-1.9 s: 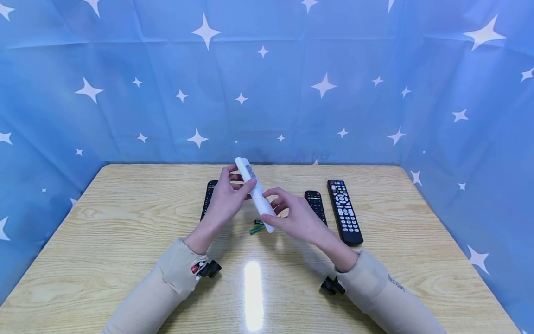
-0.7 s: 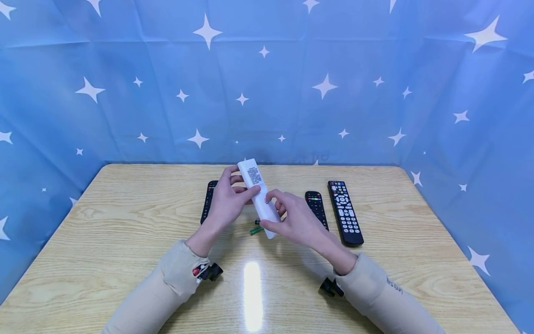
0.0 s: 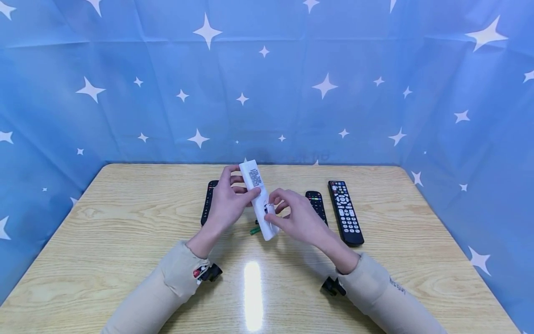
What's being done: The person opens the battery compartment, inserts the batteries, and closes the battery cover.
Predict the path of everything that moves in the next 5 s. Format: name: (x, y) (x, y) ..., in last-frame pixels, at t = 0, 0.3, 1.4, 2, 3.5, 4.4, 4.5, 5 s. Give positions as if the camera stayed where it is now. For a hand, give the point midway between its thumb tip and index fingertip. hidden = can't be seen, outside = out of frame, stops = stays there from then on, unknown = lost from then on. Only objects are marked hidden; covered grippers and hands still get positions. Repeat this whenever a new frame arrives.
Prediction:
white remote control: (259, 199) (258, 199) (248, 193) stops
white battery cover: (271, 215) (273, 215) (281, 225) (283, 235) (289, 239) stops
left hand: (258, 178) (258, 178) (247, 173) stops
right hand: (274, 212) (278, 209) (283, 229) (286, 237) (286, 226) (285, 220) (285, 219) (280, 214)

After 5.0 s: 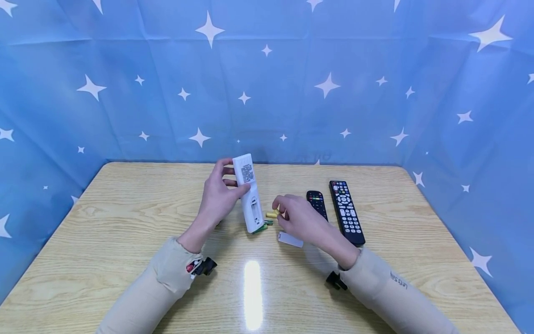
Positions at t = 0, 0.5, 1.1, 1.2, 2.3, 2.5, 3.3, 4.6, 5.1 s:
white remote control: (249, 193) (252, 193) (254, 194) stops
yellow battery: (276, 212) (271, 209) (267, 212) (265, 212) (264, 213) (265, 213) (267, 214) (267, 217) (257, 214)
left hand: (249, 173) (251, 173) (255, 175) stops
right hand: (282, 214) (276, 211) (272, 209) (271, 209) (273, 201) (273, 197) (271, 200) (270, 203) (280, 199)

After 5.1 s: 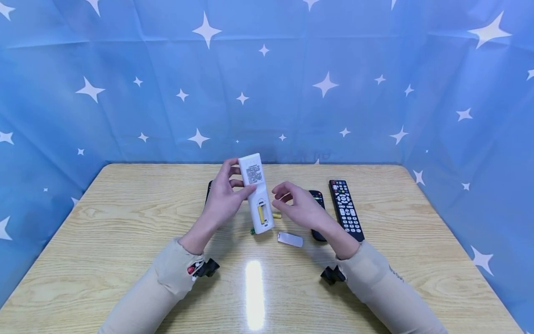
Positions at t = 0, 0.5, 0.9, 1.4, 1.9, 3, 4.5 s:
yellow battery: (276, 216) (276, 216) (272, 214) (272, 215) (273, 210) (266, 209) (262, 208)
left hand: (257, 174) (252, 175) (250, 175) (249, 175) (247, 174) (244, 171) (245, 169)
right hand: (279, 199) (283, 215) (283, 219) (284, 219) (285, 214) (277, 214) (270, 203)

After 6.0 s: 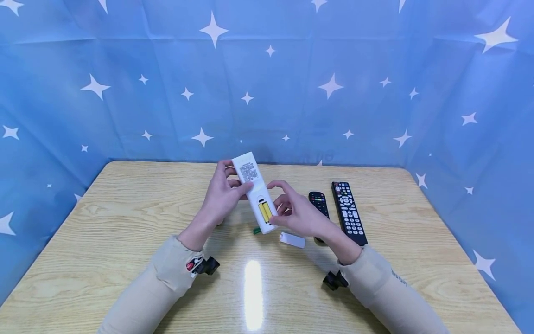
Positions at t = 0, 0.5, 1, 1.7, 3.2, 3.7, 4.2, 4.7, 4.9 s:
white remote control: (255, 192) (255, 193) (253, 193) (252, 194) (253, 195) (255, 197) (260, 200) stops
white battery cover: (293, 240) (293, 240) (293, 240) (292, 240) (283, 230) (277, 222) (273, 221) stops
left hand: (252, 172) (252, 173) (250, 173) (249, 173) (251, 176) (254, 177) (259, 179) stops
right hand: (274, 203) (274, 211) (283, 221) (292, 237) (286, 223) (282, 216) (279, 214) stops

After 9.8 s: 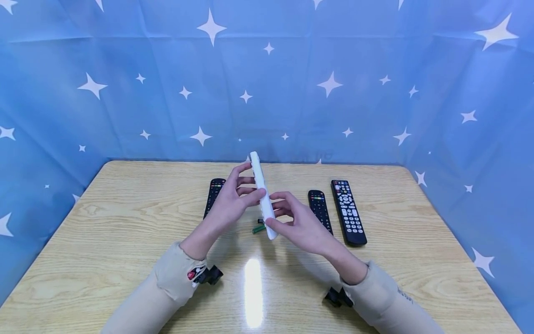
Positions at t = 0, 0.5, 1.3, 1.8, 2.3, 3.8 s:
white remote control: (263, 195) (260, 197) (246, 209) (241, 214) (237, 217) (232, 214)
left hand: (265, 176) (263, 178) (257, 189) (253, 196) (249, 203) (221, 197)
right hand: (273, 210) (280, 206) (283, 203) (283, 203) (283, 204) (282, 207)

